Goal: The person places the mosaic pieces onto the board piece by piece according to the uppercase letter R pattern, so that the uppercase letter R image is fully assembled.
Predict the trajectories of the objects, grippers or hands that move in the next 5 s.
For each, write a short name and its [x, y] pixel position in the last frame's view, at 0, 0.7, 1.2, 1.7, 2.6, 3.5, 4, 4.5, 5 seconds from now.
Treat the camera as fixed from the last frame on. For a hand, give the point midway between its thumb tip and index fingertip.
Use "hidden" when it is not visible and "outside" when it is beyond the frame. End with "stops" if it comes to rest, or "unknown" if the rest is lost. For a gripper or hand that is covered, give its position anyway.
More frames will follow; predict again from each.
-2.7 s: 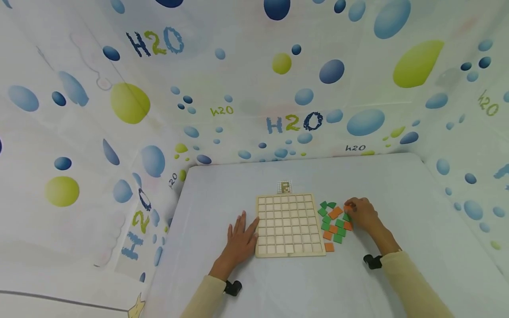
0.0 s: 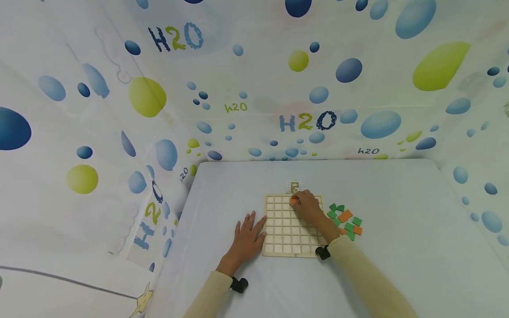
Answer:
green square tile: [332, 215] [332, 215] [332, 215] [332, 215] [332, 206] [328, 199] [304, 201] [296, 205] [294, 205]
green quarter-circle tile: [332, 208] [332, 208] [332, 208] [332, 208] [332, 199] [332, 196] stops
right hand: [286, 201] [279, 207] [287, 208] [326, 211] [324, 207] [320, 197] [296, 200] [288, 205] [289, 207]

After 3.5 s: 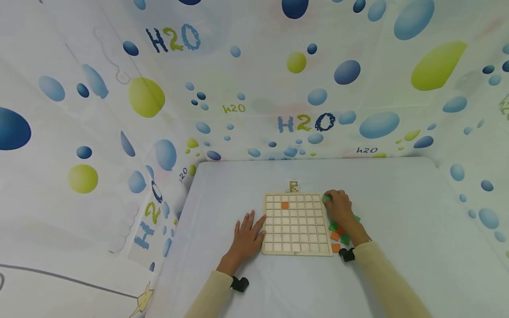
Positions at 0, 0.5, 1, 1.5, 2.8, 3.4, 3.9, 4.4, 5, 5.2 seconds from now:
green square tile: [326, 199] [302, 201] [294, 205] stops
orange square tile: [346, 213] [346, 213] [346, 213] [346, 213] [346, 209] [340, 204] [335, 205] [331, 203] [313, 202] [306, 204]
right hand: [318, 197] [294, 200] [286, 205] [287, 207] [341, 207] [334, 204] [327, 206] [323, 202] [306, 200] [299, 202]

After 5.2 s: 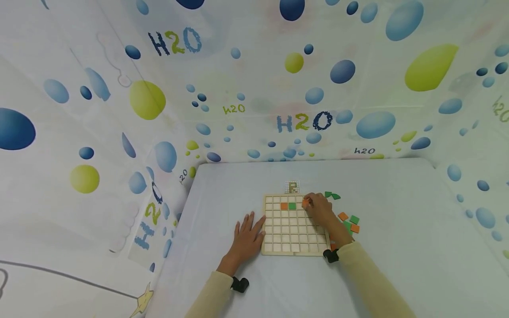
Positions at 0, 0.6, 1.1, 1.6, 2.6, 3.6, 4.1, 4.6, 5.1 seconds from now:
green quarter-circle tile: [336, 196] [336, 196] [336, 196] [335, 197] [334, 198] [316, 206] [307, 208] stops
right hand: [298, 203] [294, 207] [294, 207] [320, 194] [326, 199] [308, 206] [299, 208] [300, 211] [327, 213]

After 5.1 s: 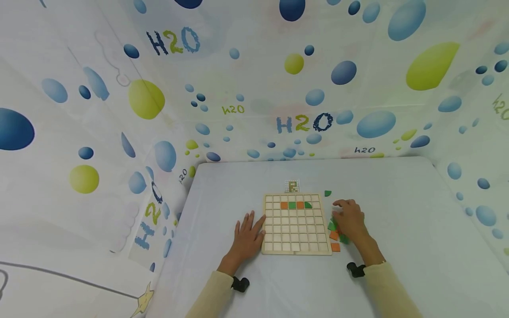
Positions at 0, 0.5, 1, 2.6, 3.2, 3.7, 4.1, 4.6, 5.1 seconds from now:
green square tile: [355, 217] [355, 218] [354, 214] [315, 207] [287, 213] stops
right hand: [327, 208] [350, 216] [348, 214] [306, 207] [280, 215] [279, 216] [279, 217] [300, 219] [330, 218]

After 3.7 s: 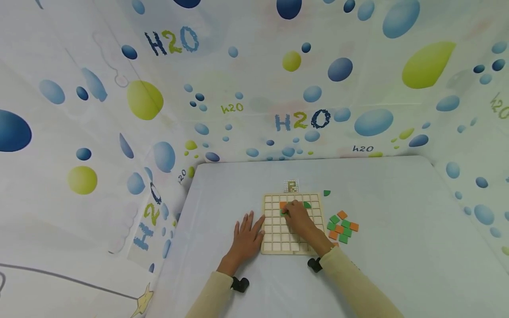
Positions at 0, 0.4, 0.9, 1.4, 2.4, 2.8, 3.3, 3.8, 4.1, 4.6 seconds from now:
green square tile: [334, 219] [334, 219] [334, 219] [335, 219] [335, 211] [334, 212] [333, 211] [319, 209] [311, 212] [308, 212]
right hand: [278, 216] [278, 217] [299, 219] [329, 218] [327, 211] [326, 212] [325, 212] [310, 209] [304, 211] [302, 212]

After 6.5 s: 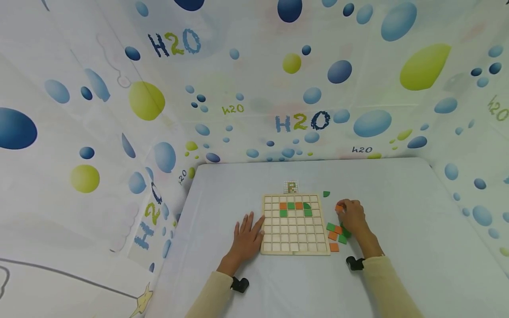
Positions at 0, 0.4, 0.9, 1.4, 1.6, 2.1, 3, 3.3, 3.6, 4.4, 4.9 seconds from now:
orange square tile: [339, 208] [335, 209] [323, 208] [295, 216] [289, 219] [284, 221] stops
green square tile: [331, 227] [331, 227] [331, 227] [331, 227] [331, 227] [331, 227] [331, 227] [332, 225] [333, 222] [335, 216] [334, 214]
right hand: [333, 209] [328, 208] [316, 206] [288, 215] [281, 220] [277, 224] [285, 225] [305, 223] [323, 221] [329, 217] [325, 215]

